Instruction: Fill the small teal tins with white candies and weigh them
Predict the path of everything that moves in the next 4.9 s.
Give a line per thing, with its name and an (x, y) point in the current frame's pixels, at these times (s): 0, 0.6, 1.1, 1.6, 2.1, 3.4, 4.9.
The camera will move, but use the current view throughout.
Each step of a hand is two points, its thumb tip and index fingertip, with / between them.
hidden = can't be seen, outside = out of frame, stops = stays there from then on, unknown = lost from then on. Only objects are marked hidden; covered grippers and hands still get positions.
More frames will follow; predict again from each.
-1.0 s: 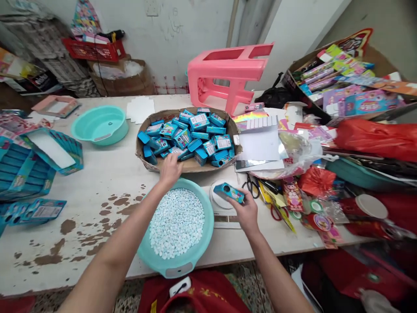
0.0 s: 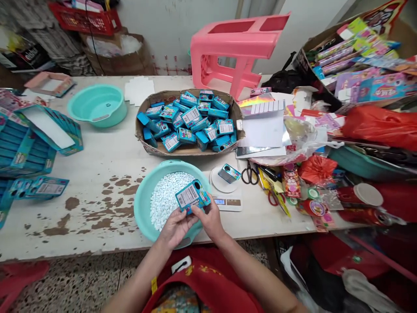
small teal tin: (192, 197) (196, 199) (190, 200) (184, 206) (185, 204) (197, 186) (186, 194)
left hand: (188, 211)/(192, 200) (192, 219)/(181, 208) (170, 196)/(168, 196) (163, 186)/(162, 188) (168, 181)/(168, 187) (202, 211)/(203, 202) (169, 177)/(169, 178)
right hand: (192, 206)/(198, 194) (193, 206)/(198, 195) (186, 205)/(191, 196) (178, 213)/(181, 201) (180, 206)/(183, 196) (194, 194)/(200, 181) (181, 202)/(184, 192)

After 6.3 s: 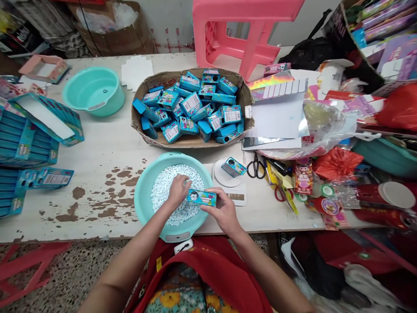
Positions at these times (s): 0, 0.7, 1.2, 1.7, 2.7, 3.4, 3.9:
small teal tin: (202, 198) (263, 206) (268, 209) (274, 217) hidden (284, 228) (281, 226)
left hand: (192, 183)/(191, 183) (185, 182)/(186, 187) (188, 203)/(189, 201) (201, 187)/(199, 184) (236, 161)/(240, 161) (239, 160)/(242, 163) (235, 158)/(237, 160)
right hand: (202, 206)/(207, 193) (266, 211)/(274, 203) (270, 214)/(279, 206) (275, 223)/(282, 213) unknown

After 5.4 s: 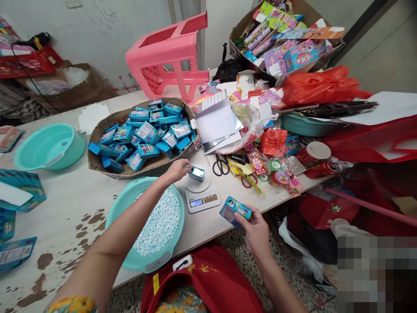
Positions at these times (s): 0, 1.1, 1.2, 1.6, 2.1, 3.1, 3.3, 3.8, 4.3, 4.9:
small teal tin: (197, 173) (197, 173) (197, 173) (197, 173) (195, 174) (102, 217) (81, 226) stops
small teal tin: (235, 212) (237, 212) (236, 210) (229, 208) (219, 219) (216, 216) (208, 196) (198, 178) (198, 178) (195, 175)
left hand: (191, 170)/(191, 171) (175, 181)/(174, 180) (166, 195)/(164, 196) (161, 219)/(159, 221) (181, 177)/(185, 178) unknown
right hand: (237, 213)/(243, 206) (239, 215)/(245, 207) (238, 213)/(244, 206) (228, 209)/(234, 201) (216, 223)/(225, 214) (210, 226)/(220, 215) (199, 204)/(210, 194) (200, 196)/(213, 186) (218, 217)/(222, 212) (187, 182)/(193, 173)

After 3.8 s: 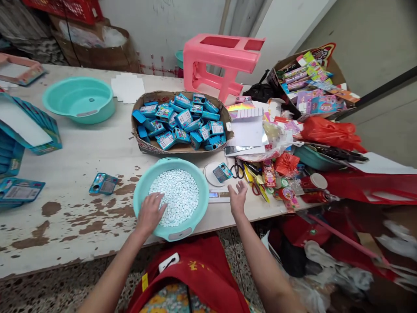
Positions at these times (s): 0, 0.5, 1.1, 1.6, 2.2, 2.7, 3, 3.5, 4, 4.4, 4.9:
small teal tin: (222, 172) (222, 172) (225, 169) (191, 188) (189, 191) (214, 180) (223, 171) stops
small teal tin: (182, 136) (182, 136) (182, 136) (182, 136) (182, 136) (182, 136) (186, 153) (195, 185) (199, 189) (191, 191) (183, 202)
left hand: (164, 203)/(163, 194) (185, 205)/(184, 207) (179, 180)/(178, 187) (179, 161)/(182, 173) (177, 160)/(180, 171) (178, 168)/(173, 167) unknown
right hand: (230, 187)/(240, 182) (240, 209)/(240, 207) (226, 171)/(230, 166) (194, 192)/(194, 180) (192, 192)/(190, 181) (220, 179)/(221, 171) (228, 169)/(232, 163) (202, 185)/(204, 169) (202, 191)/(207, 182) (193, 195)/(196, 188) (181, 208)/(181, 199)

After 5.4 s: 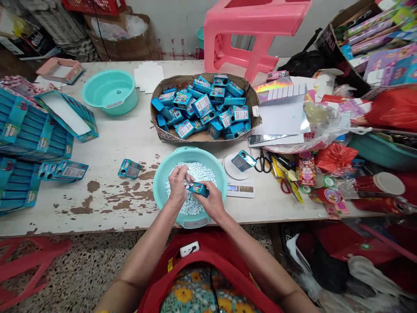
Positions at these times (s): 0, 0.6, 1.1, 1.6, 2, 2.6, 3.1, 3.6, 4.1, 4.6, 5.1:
small teal tin: (243, 161) (243, 161) (243, 161) (243, 161) (243, 161) (243, 161) (243, 161) (243, 161) (243, 161) (243, 161) (231, 143)
small teal tin: (198, 189) (196, 189) (211, 181) (206, 186) (203, 187) (200, 187) (199, 187) (199, 187) (215, 192) (244, 197) (254, 165)
left hand: (187, 165)/(187, 172) (186, 166)/(188, 169) (209, 204)/(203, 193) (194, 179)/(191, 179) (187, 164)/(188, 165) (190, 161)/(189, 164) (188, 161)/(188, 166) (196, 162)/(194, 166) (191, 160)/(189, 164) (221, 169)/(222, 165) (238, 147)/(237, 137)
right hand: (195, 194)/(197, 185) (194, 192)/(197, 184) (211, 186)/(217, 179) (206, 190)/(209, 182) (201, 192)/(203, 183) (199, 190)/(201, 181) (199, 191)/(201, 182) (200, 191)/(204, 182) (217, 199)/(223, 189) (247, 202)/(253, 193) (256, 168)/(260, 164)

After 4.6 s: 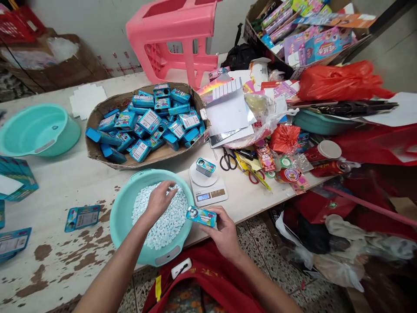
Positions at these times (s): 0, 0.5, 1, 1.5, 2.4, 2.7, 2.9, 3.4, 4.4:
small teal tin: (206, 167) (183, 157) (177, 202) (166, 210) (98, 202) stops
small teal tin: (202, 217) (212, 172) (203, 171) (203, 171) (203, 171) (203, 171) (203, 171) (203, 171) (161, 202)
small teal tin: hidden hidden hidden hidden hidden (152, 133) (154, 141) (204, 215) (208, 218)
left hand: (178, 190)/(179, 185) (184, 164)/(181, 154) (151, 200)/(161, 193) (133, 206)/(140, 203) (101, 204)/(84, 204) (150, 202)/(147, 194) (182, 214)/(184, 209) (157, 199)/(161, 205) (119, 183)/(131, 192)
right hand: (201, 225)/(207, 211) (212, 176)/(217, 170) (173, 211)/(175, 195) (159, 220)/(165, 205) (148, 130)/(159, 127) (153, 128)/(161, 127) (164, 141)/(168, 133) (210, 220)/(207, 211) (157, 209)/(156, 197)

